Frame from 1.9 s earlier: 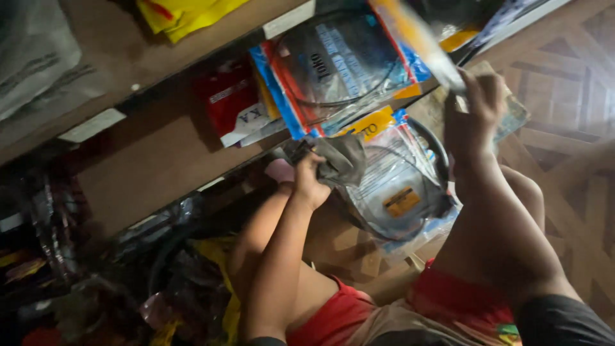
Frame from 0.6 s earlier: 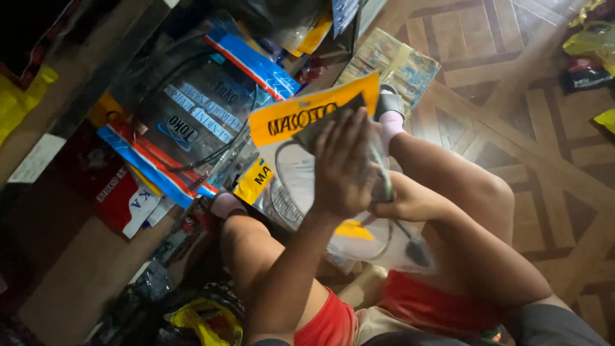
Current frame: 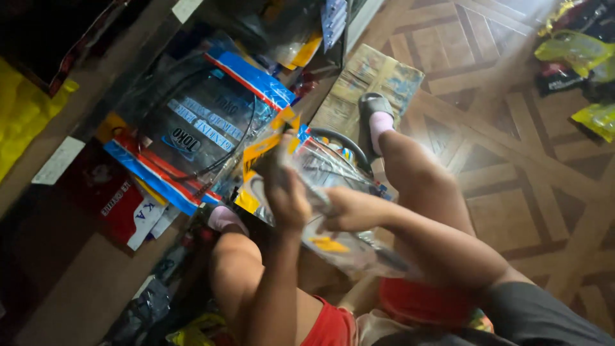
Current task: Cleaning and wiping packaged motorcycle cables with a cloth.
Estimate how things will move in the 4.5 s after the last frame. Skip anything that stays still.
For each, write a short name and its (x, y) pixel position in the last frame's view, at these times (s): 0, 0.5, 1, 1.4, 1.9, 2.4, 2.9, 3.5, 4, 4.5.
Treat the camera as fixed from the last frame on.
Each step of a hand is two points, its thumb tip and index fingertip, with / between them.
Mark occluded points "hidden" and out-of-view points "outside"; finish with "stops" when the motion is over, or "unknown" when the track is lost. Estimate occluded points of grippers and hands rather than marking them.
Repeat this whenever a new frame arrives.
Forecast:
grey wiping cloth: (274, 168) (220, 160) (212, 171) (240, 157) (263, 160) (239, 158) (304, 162) (243, 143) (310, 174) (263, 159)
yellow-topped Makoto cable package: (322, 202) (300, 185) (290, 192) (287, 194) (291, 189) (306, 178) (364, 102) (309, 181) (327, 132) (305, 183)
left hand: (282, 161)/(283, 139) (229, 161)/(233, 154) (217, 167)/(222, 157) (256, 172)/(245, 149) (297, 187)/(282, 155) (266, 167)/(252, 138) (328, 196)/(323, 162) (273, 170)/(242, 137) (343, 205)/(339, 168) (306, 198)/(287, 161)
right hand: (329, 225)/(304, 206) (339, 212)/(295, 159) (320, 221)/(280, 177) (313, 219)/(278, 182) (319, 220)/(302, 210) (339, 212)/(306, 169) (412, 123)/(419, 78) (340, 201)/(307, 162) (366, 156)/(347, 132) (329, 202)/(309, 189)

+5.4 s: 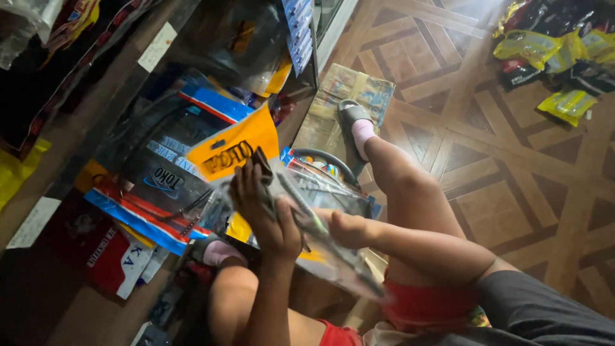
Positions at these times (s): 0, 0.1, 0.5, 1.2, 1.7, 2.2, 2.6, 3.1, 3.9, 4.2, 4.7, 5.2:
grey wiping cloth: (259, 178) (282, 184) (342, 210) (248, 213) (252, 183) (265, 162) (274, 163) (320, 182) (239, 172) (324, 208) (291, 237) (281, 244)
yellow-topped Makoto cable package: (288, 211) (296, 208) (342, 148) (308, 155) (307, 168) (281, 189) (281, 185) (301, 153) (285, 200) (298, 158) (278, 187) (303, 201)
left hand: (293, 199)/(261, 170) (309, 202)/(276, 172) (372, 234)/(351, 197) (272, 212)/(259, 201) (285, 194)/(248, 167) (312, 185)/(291, 152) (320, 197)/(306, 156) (360, 221)/(358, 186) (281, 185)/(245, 155) (368, 240)/(354, 205) (275, 215)/(284, 197) (295, 230)/(291, 232)
right hand: (337, 213)/(288, 214) (348, 194)/(300, 201) (407, 176)/(351, 145) (379, 168)/(346, 128) (389, 195)/(345, 157) (349, 220)/(316, 203) (326, 227)/(311, 220) (352, 160)/(328, 131) (361, 224)/(301, 202) (371, 182)/(329, 143) (337, 243)/(314, 203) (326, 262)/(307, 240)

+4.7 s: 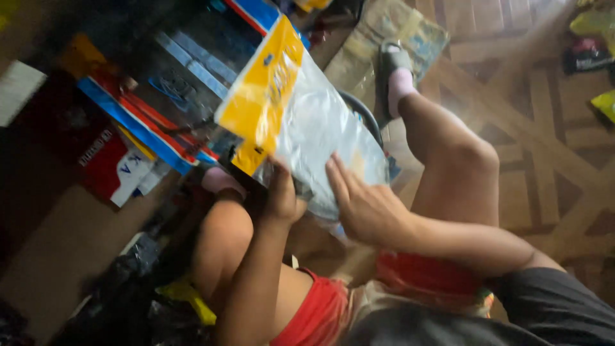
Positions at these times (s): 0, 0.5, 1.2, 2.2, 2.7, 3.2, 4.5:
grey wiping cloth: (296, 187) (277, 191) (253, 194) (252, 150) (239, 137) (282, 134) (302, 102)
yellow-topped Makoto cable package: (307, 130) (315, 153) (313, 157) (257, 182) stops
blue and red Toko cable package: (187, 72) (187, 72) (187, 72) (112, 135) (251, 67) (359, 96) (304, 141)
left hand: (286, 160)/(300, 143) (295, 181)/(290, 182) (266, 194)/(265, 196) (232, 133)/(230, 130) (217, 131)/(214, 124) (291, 125)/(292, 127) (377, 157)/(378, 109)
right hand: (349, 208)/(337, 159) (321, 221)/(307, 194) (318, 217)/(305, 200) (230, 118)/(218, 113) (339, 62)/(348, 40) (421, 99)/(419, 64) (383, 161)/(361, 137)

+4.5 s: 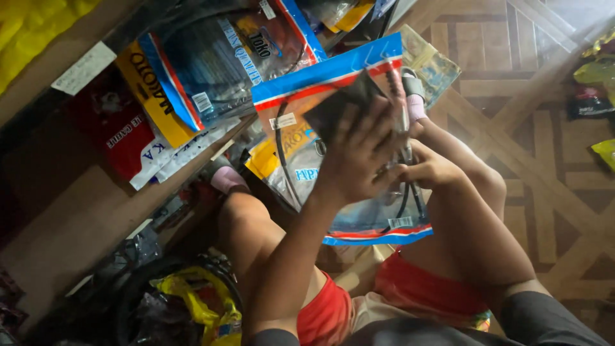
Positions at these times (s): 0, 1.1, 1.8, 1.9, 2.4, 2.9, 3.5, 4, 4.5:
grey wiping cloth: (341, 111) (293, 104) (341, 96) (356, 117) (347, 100) (334, 101) (315, 105) (364, 148) (309, 122)
blue and red Toko cable package: (341, 144) (345, 155) (338, 144) (337, 143) (335, 170) (338, 149) (378, 124) (448, 94) (338, 163)
left hand: (403, 167)/(410, 123) (309, 106)/(275, 82) (375, 160)/(372, 104) (359, 152)/(366, 111) (368, 131)/(361, 89) (359, 131)/(350, 89) (316, 120)/(305, 79) (367, 186)/(371, 137) (326, 134)/(302, 91)
right hand: (402, 174)/(382, 150) (390, 194)/(350, 139) (388, 186)/(361, 144) (385, 182)/(381, 171) (360, 197)/(350, 185) (357, 190)/(348, 175) (423, 173)/(402, 114) (494, 130)/(467, 89) (389, 195)/(344, 142)

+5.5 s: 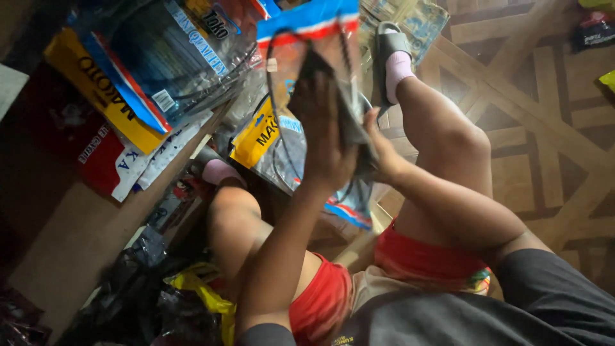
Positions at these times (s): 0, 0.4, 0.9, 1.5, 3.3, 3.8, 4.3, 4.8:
grey wiping cloth: (329, 101) (337, 96) (317, 126) (303, 189) (193, 163) (177, 143) (241, 88) (276, 54)
blue and red Toko cable package: (317, 111) (335, 120) (336, 92) (341, 132) (256, 183) stops
blue and red Toko cable package: (178, 46) (178, 46) (178, 46) (178, 46) hidden (223, 118) (241, 136) (265, 139)
left hand: (362, 129)/(335, 82) (378, 126)/(356, 77) (321, 136)/(313, 121) (306, 177)/(305, 167) (133, 184)/(178, 134) (195, 134)/(184, 115) (285, 112)/(266, 72) (310, 97)/(304, 53)
right hand: (375, 113)/(334, 123) (358, 144)/(375, 116) (371, 91)/(343, 75) (379, 104)/(369, 83) unknown

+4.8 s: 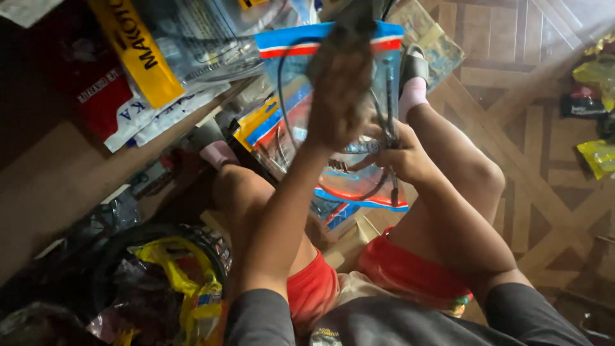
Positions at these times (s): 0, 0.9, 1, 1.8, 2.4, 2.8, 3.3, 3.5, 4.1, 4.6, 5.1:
grey wiping cloth: (346, 43) (368, 89) (346, 65) (337, 69) (400, 131) (363, 140) (267, 61) (259, 71) (307, 79) (350, 108) (290, 110)
blue and red Toko cable package: (336, 115) (340, 108) (341, 116) (334, 101) (417, 73) (431, 63) (358, 121) (354, 124) (351, 112) (396, 84) (374, 76)
left hand: (365, 92)/(373, 49) (390, 125)/(407, 90) (375, 109)/(387, 65) (381, 110)/(369, 62) (406, 187)/(434, 162) (374, 184)/(392, 160) (305, 106)/(291, 63) (300, 95)/(279, 75) (333, 107)/(324, 71) (384, 153)/(366, 103) (312, 111)/(305, 96)
right hand: (376, 161)/(360, 120) (374, 159)/(365, 138) (371, 166)/(355, 141) (374, 122)/(355, 116) (456, 96)/(434, 44) (480, 89)/(476, 33) (382, 134)/(369, 102) (361, 131)/(331, 101) (365, 111)/(351, 96) (417, 96)/(389, 65) (409, 80)/(418, 52)

